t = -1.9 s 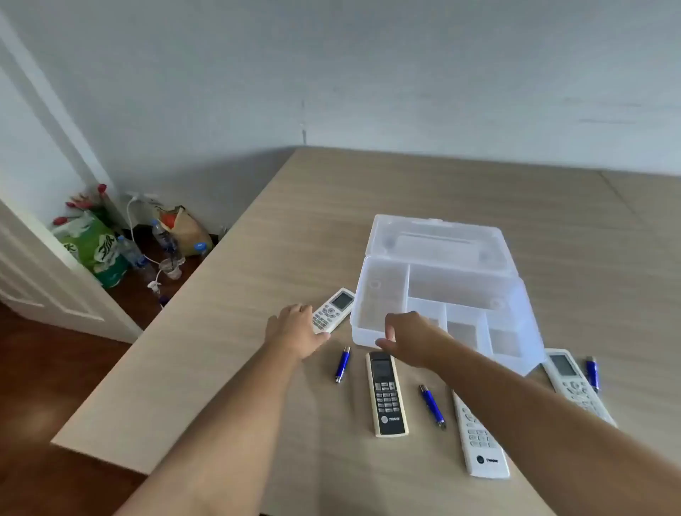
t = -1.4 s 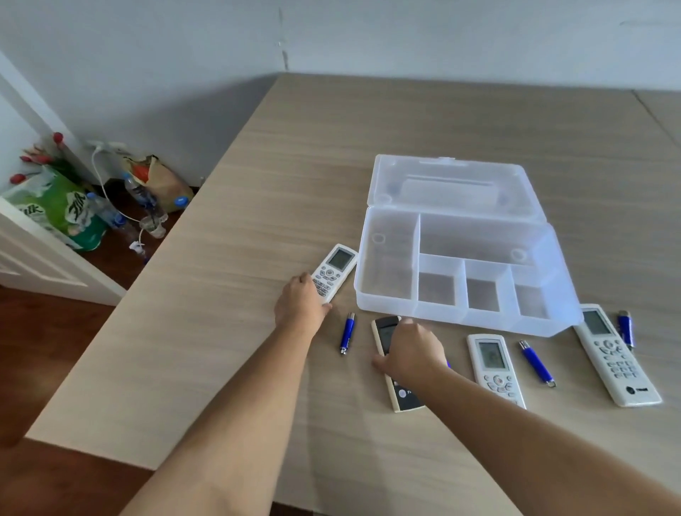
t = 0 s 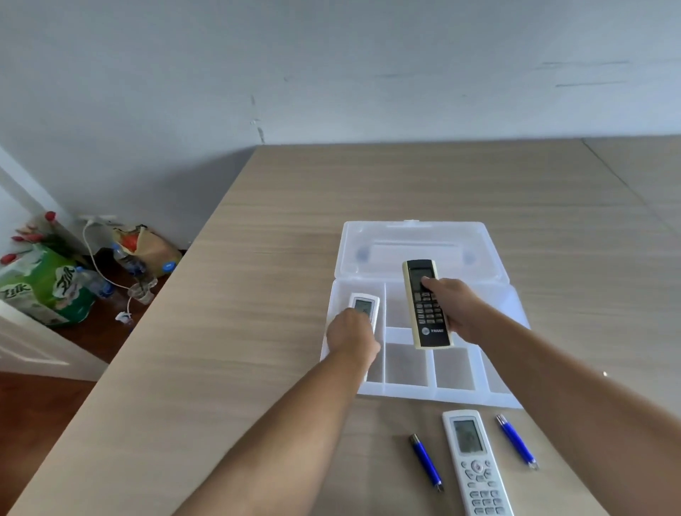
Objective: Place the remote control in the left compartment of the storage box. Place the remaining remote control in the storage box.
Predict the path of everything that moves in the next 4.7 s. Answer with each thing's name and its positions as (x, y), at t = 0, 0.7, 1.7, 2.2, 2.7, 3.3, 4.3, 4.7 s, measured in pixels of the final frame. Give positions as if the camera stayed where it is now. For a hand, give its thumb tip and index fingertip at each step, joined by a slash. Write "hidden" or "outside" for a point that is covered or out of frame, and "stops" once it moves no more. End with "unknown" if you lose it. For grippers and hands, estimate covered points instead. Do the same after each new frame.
small white remote control: (362, 319) (351, 335) (348, 347) stops
black and cream remote control: (426, 303) (389, 316) (372, 346) stops
long white remote control: (477, 470) (477, 470) (477, 470) (477, 470) (478, 479) (480, 482) (327, 343) (336, 314)
off-white remote control: (591, 406) (591, 406) (591, 406) (586, 409) (580, 412) (567, 419) (424, 301) (398, 290)
left hand: (364, 343)/(353, 325) (365, 348)/(328, 294) (330, 326)/(333, 310) (438, 347)/(439, 346) (471, 484)/(501, 480) (480, 469)/(500, 480) (324, 352)/(336, 342) (334, 306)/(329, 294)
right hand: (421, 281)/(419, 295) (394, 296)/(394, 310) (369, 327)/(375, 309) (463, 306)/(460, 303) (605, 445)/(612, 442) (573, 454)/(613, 429) (418, 291)/(413, 300) (395, 280)/(390, 287)

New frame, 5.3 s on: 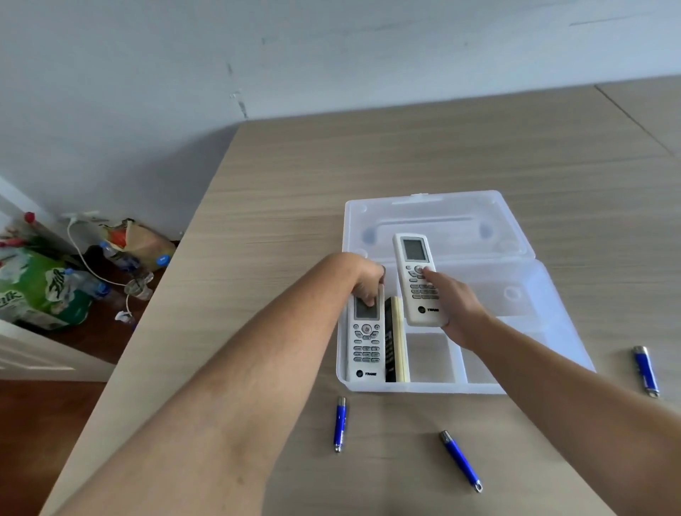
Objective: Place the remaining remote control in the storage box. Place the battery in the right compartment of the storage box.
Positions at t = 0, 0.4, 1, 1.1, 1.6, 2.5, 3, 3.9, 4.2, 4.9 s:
off-white remote control: (418, 280) (410, 273) (364, 334) stops
blue cylindrical battery: (339, 423) (339, 423) (339, 423) (339, 423) (339, 423) (345, 411) (303, 355) (515, 331) (539, 344) (558, 367)
blue cylindrical battery: (461, 461) (461, 461) (461, 461) (461, 461) (461, 461) (461, 463) (454, 397) (525, 365) (544, 356) (544, 356)
left hand: (371, 301)/(375, 284) (362, 307)/(383, 289) (344, 318)/(348, 310) (343, 320)/(347, 312) (342, 322)/(349, 316) (350, 413)/(337, 422) (306, 356)/(300, 372) (515, 318)/(510, 317) (537, 326)/(528, 329) (531, 341)/(534, 345)
right hand: (418, 271)/(412, 279) (418, 266)/(408, 278) (371, 329)/(379, 328) (379, 330)/(381, 329) (376, 336)/(376, 336) (449, 450)/(471, 462) (456, 407)/(470, 412) (555, 348)/(543, 345) (577, 331)/(555, 330) (614, 352)/(586, 349)

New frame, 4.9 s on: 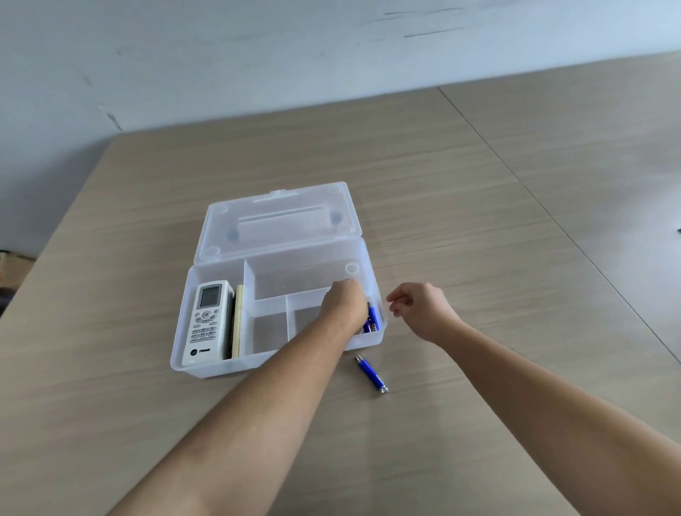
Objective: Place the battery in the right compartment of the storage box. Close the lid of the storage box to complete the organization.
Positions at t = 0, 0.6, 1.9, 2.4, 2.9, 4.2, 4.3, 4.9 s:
blue cylindrical battery: (370, 375) (376, 381) (313, 291) (357, 315) hidden (342, 324) stops
blue cylindrical battery: (437, 315) (433, 319) (358, 322) hidden hidden (352, 321) stops
translucent storage box lid: (278, 222) (278, 222) (278, 222) (278, 222) (278, 222) (276, 218) (276, 212) (266, 206)
left hand: (344, 304)/(351, 307) (362, 368)/(375, 364) (316, 291)/(311, 274) (338, 306)/(340, 292) (347, 314)/(349, 308) (210, 227)/(212, 243) (206, 213)/(203, 233) (137, 201)/(163, 214)
right hand: (405, 302)/(388, 303) (439, 324)/(436, 319) (364, 306)/(355, 307) (381, 284)/(369, 286) (382, 296)/(381, 289) (346, 202)/(345, 219) (347, 196)/(342, 210) (369, 175)/(356, 179)

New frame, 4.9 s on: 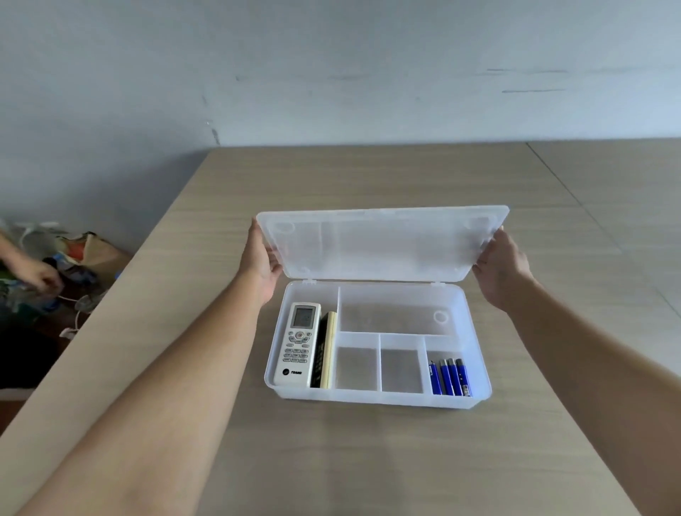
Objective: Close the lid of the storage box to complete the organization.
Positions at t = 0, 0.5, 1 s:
translucent storage box lid: (380, 245) (379, 334) (377, 341)
left hand: (263, 222)/(283, 237) (270, 369)/(272, 333) (355, 373)/(342, 332)
right hand: (490, 230)/(476, 232) (477, 348)/(477, 321) (406, 377)/(417, 338)

